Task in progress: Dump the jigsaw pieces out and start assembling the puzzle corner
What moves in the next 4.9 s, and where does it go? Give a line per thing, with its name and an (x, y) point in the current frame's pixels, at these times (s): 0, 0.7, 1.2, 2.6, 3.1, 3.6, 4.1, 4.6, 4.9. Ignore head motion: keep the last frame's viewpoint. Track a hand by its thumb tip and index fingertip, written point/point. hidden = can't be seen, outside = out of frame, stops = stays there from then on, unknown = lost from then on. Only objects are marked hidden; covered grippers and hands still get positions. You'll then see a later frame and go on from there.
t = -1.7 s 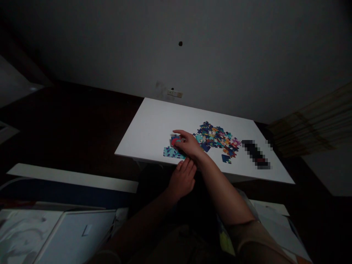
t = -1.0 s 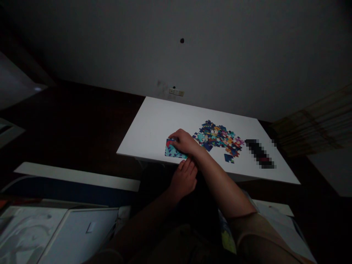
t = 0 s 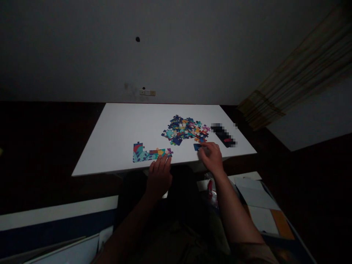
right hand: (201, 150)/(200, 145) (200, 152)/(203, 144) (200, 152)/(202, 149) (201, 142)/(202, 137) (200, 141)/(201, 134) (206, 138)/(205, 135) (202, 144)/(202, 141) (200, 149)/(197, 147) (195, 142)/(191, 137)

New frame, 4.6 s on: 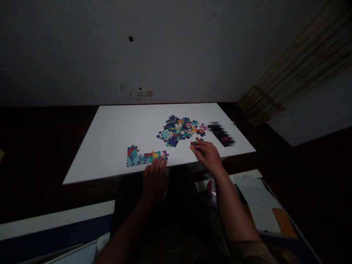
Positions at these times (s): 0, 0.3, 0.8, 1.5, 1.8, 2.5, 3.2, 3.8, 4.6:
right hand: (196, 151)/(193, 148) (191, 144)/(187, 139) (181, 142)/(175, 132) (193, 144)/(183, 140) (178, 146)/(173, 138) (178, 145)/(175, 140) (170, 139)/(168, 131) (174, 142)/(175, 137) (179, 141)/(173, 139)

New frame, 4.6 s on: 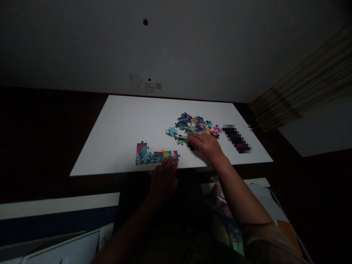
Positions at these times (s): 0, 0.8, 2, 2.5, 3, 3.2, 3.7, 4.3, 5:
white and mint puzzle piece: (186, 138) (190, 143) (194, 143) (193, 144) (184, 154) (183, 154) (187, 147) (189, 142) (189, 142)
right hand: (193, 142)/(187, 139) (192, 150)/(191, 137) (200, 144)/(198, 136) (201, 144)/(199, 140) (191, 154)/(189, 150) (188, 154)/(187, 150) (192, 148)/(190, 144) (196, 130)/(192, 126) (194, 143)/(190, 135)

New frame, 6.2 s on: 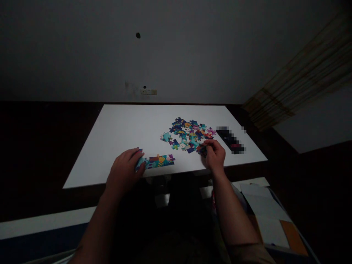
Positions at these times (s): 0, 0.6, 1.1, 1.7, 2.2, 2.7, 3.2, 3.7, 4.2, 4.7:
pink-red and navy puzzle piece: hidden (211, 135) (211, 135) (210, 134) (205, 128) (139, 143) stops
left hand: (143, 163)/(145, 154) (144, 161)/(145, 151) (145, 161)/(147, 151) (145, 161)/(146, 151) (142, 164)/(145, 157) (139, 167)/(141, 160) (138, 167)/(141, 161) (142, 163)/(141, 149) stops
right hand: (209, 147)/(205, 142) (191, 150)/(186, 146) (196, 153)/(189, 147) (210, 139)/(212, 132) (206, 130)/(207, 124) (140, 142)/(137, 138) (136, 144)/(132, 141) (166, 162)/(162, 159) (203, 142)/(202, 135) (205, 138)/(202, 134)

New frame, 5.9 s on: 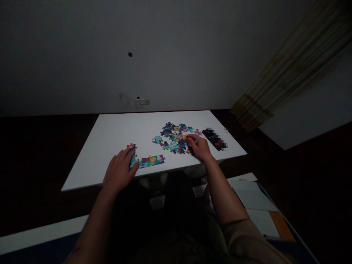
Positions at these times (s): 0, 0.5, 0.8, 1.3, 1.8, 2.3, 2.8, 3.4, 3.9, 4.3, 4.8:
light turquoise puzzle piece: (158, 139) (158, 139) (158, 139) (158, 139) (158, 139) (158, 139) (158, 139) (156, 145) (166, 143) (152, 134) (152, 134)
right hand: (190, 141)/(186, 137) (195, 138)/(192, 135) (201, 146)/(197, 140) (198, 149)/(199, 145) (198, 148)/(198, 144) (198, 149)/(198, 144) (165, 146)/(162, 142) (157, 149)/(157, 145) (166, 145)/(166, 137) (160, 129)/(160, 127) (174, 132)/(170, 126)

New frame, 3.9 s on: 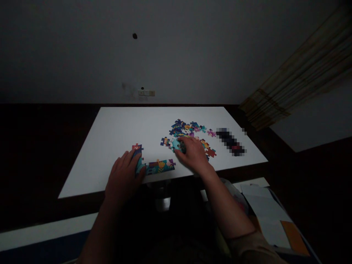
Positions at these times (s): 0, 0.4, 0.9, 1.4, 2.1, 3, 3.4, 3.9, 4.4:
light turquoise puzzle piece: (176, 144) (160, 133) stops
right hand: (178, 149)/(177, 139) (170, 128)/(169, 125) (185, 132)/(181, 125) (186, 123)/(184, 118) (192, 133)/(189, 129) (200, 130)/(195, 124) (205, 124)/(202, 122) (199, 153)/(195, 144) (203, 151)/(200, 147)

